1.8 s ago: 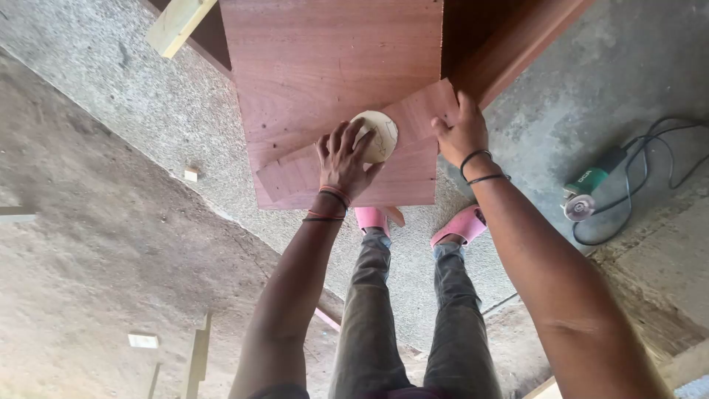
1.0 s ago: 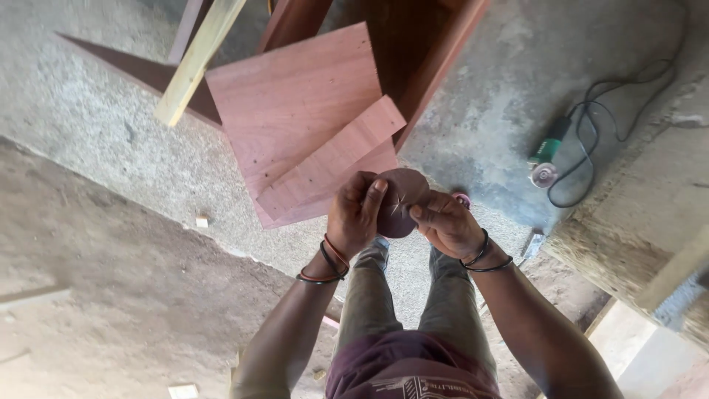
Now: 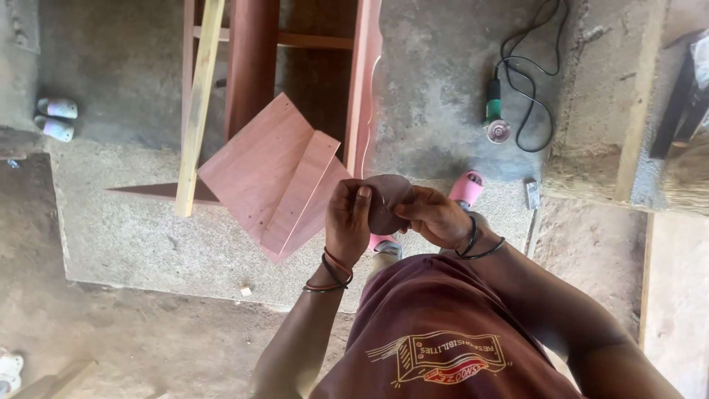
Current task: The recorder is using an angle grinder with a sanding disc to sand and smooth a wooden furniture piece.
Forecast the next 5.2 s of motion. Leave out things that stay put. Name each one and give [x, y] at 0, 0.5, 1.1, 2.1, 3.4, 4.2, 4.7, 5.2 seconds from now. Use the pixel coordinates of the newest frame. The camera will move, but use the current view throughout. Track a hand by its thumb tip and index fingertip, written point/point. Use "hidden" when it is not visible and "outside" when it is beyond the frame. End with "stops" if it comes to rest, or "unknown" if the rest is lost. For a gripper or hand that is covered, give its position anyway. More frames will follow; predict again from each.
round sanding disc: [387, 204] [468, 163] [443, 215] [448, 123] [339, 144] [301, 144] stops
green angle grinder: [494, 111] [494, 111] [494, 111] [459, 112] [530, 56] [453, 73] [460, 21] [498, 65]
left hand: [365, 187]/[370, 188] [435, 168]/[435, 176] [432, 214]/[434, 212] [454, 126]/[425, 94] [315, 131]/[319, 132] outside outside [525, 17]/[481, 13]
right hand: [401, 209]/[393, 208] [462, 174]/[448, 173] [469, 105]/[461, 96] [461, 122]/[477, 90] [553, 18]/outside [432, 43]/[416, 15] [455, 37]/outside [477, 45]/[458, 9]

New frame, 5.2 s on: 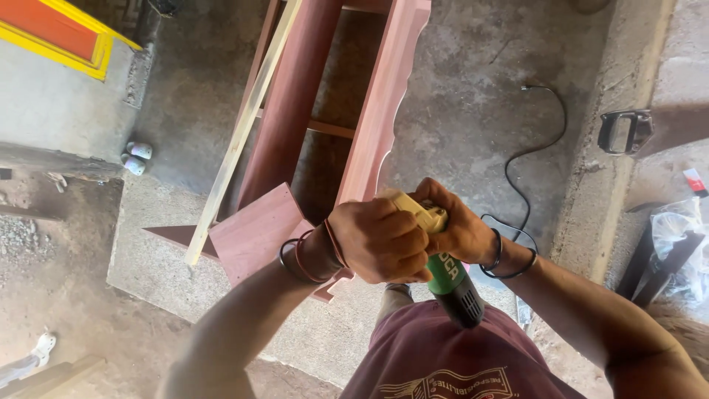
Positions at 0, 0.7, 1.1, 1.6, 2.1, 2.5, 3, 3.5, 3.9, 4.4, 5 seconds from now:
green angle grinder: [442, 264] [448, 272] [439, 239] [415, 263] [431, 272] [437, 266] [444, 258] [435, 256] [433, 241] [435, 259] [434, 276]
left hand: [431, 264]/[400, 243] [431, 275]/[389, 255] [381, 272]/[387, 193] [358, 302]/[368, 248] [412, 333]/[387, 281] [432, 316]/[398, 278] [437, 296]/[439, 237] [409, 304]/[395, 251] [371, 230]/[375, 175] [421, 339]/[400, 257] [413, 312]/[394, 260]
right hand: [417, 247]/[413, 208] [424, 269]/[420, 216] [427, 261]/[439, 206] [412, 306]/[421, 233] [422, 317]/[416, 234] [428, 308]/[429, 236] [432, 251]/[430, 201] [421, 281]/[420, 216] [428, 278]/[439, 210] [420, 280]/[416, 215] [421, 276]/[414, 216]

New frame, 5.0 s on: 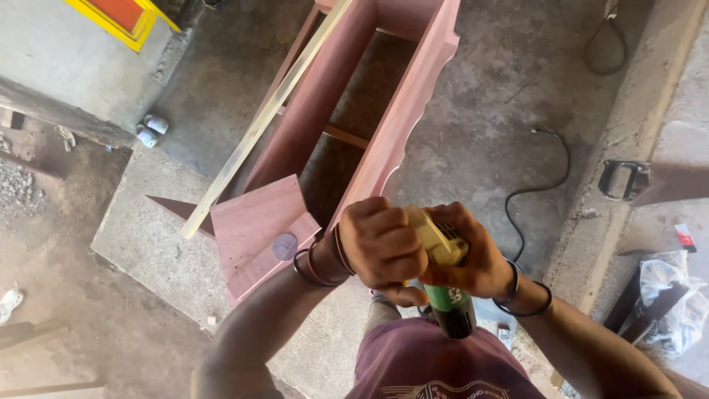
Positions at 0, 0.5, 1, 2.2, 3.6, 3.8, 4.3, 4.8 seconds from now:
green angle grinder: [444, 272] [413, 241] [414, 266] [425, 281] [422, 276] [420, 285] [422, 276] [411, 297]
left hand: [426, 295]/[414, 246] [335, 212]/[372, 218] [333, 260]/[356, 251] [361, 242]/[392, 259] [378, 223]/[411, 205] [385, 316]/[407, 236] [389, 216]/[390, 246] [385, 253]/[383, 256]
right hand: [428, 275]/[430, 217] [406, 276]/[423, 213] [435, 242]/[392, 236] [455, 264]/[406, 256] [446, 248]/[420, 229] [449, 247]/[417, 227] [455, 253]/[406, 236] [462, 235]/[405, 225]

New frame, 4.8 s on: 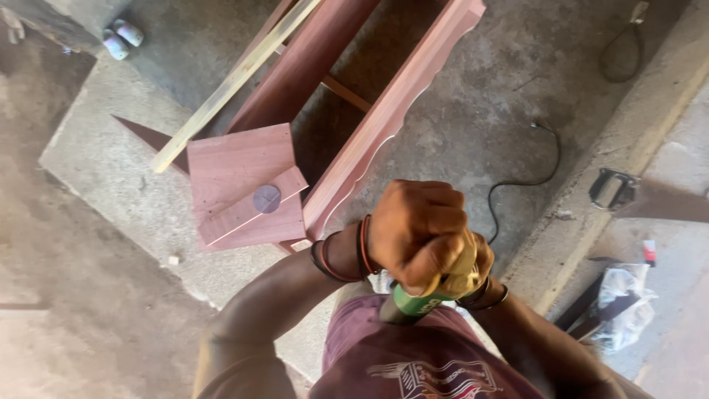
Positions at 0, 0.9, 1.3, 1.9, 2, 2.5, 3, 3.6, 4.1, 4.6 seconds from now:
green angle grinder: [434, 286] [438, 257] [437, 260] [436, 262] [433, 254] [439, 292] [416, 284] [422, 286] [437, 271] [438, 282]
left hand: [437, 238]/[427, 241] [430, 269]/[438, 176] [446, 265]/[428, 163] [434, 302]/[464, 187] [423, 285]/[421, 144] [413, 276]/[408, 274] [381, 191]/[408, 237] [409, 236]/[392, 258] [400, 262]/[414, 247] [419, 234]/[426, 228]
right hand: [489, 234]/[428, 213] [481, 215]/[436, 208] [481, 217]/[444, 194] [400, 227]/[428, 182] [427, 240]/[435, 187] [470, 259]/[420, 233] [448, 281]/[403, 245] [457, 284]/[411, 259] [475, 263]/[415, 246] [439, 259]/[402, 246]

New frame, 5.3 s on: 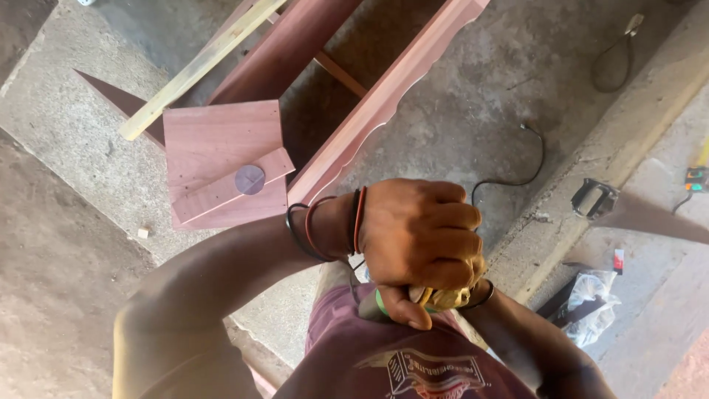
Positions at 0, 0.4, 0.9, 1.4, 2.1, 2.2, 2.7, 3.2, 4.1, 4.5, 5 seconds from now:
green angle grinder: [434, 296] [438, 272] [435, 256] [459, 251] [458, 283] [453, 286] [422, 255] [434, 307] [428, 297] [429, 300] [439, 301]
left hand: [433, 330]/[468, 267] [438, 206]/[419, 222] [421, 169]/[429, 204] [418, 232]/[415, 185] [445, 306]/[430, 279] [434, 308]/[425, 279] [381, 247]/[417, 190] [426, 295]/[398, 299] [413, 254]/[400, 288] [411, 269]/[389, 285] [423, 295]/[396, 298]
right hand: [473, 296]/[471, 242] [504, 247]/[459, 204] [475, 242]/[419, 215] [503, 213]/[439, 206] [436, 274]/[425, 264] [441, 266]/[429, 248] [443, 269]/[414, 229] [445, 324]/[402, 290] [444, 327]/[402, 287] [446, 326]/[405, 290] [449, 334]/[411, 294]

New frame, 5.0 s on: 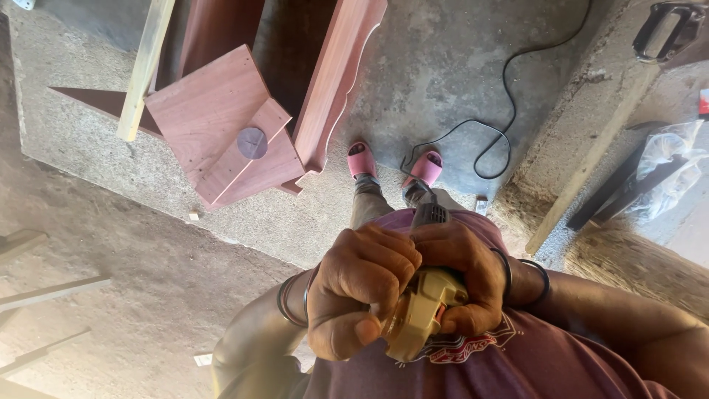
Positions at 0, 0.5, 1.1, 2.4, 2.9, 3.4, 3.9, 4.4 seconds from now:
green angle grinder: [423, 301] [414, 291] [425, 269] [444, 245] [458, 288] [407, 268] [445, 269] [428, 272]
left hand: [378, 342]/[364, 325] [308, 217]/[390, 230] [314, 308]/[385, 219] [414, 283]/[441, 210] [404, 248]/[426, 252] [315, 220]/[373, 236] [386, 382]/[381, 317] [335, 289]/[357, 267]
right hand: [447, 324]/[403, 279] [454, 298]/[398, 250] [463, 271]/[403, 222] [428, 219]/[415, 163] [467, 251]/[414, 203] [465, 242]/[413, 204] [465, 226]/[409, 212] [459, 243]/[401, 223]

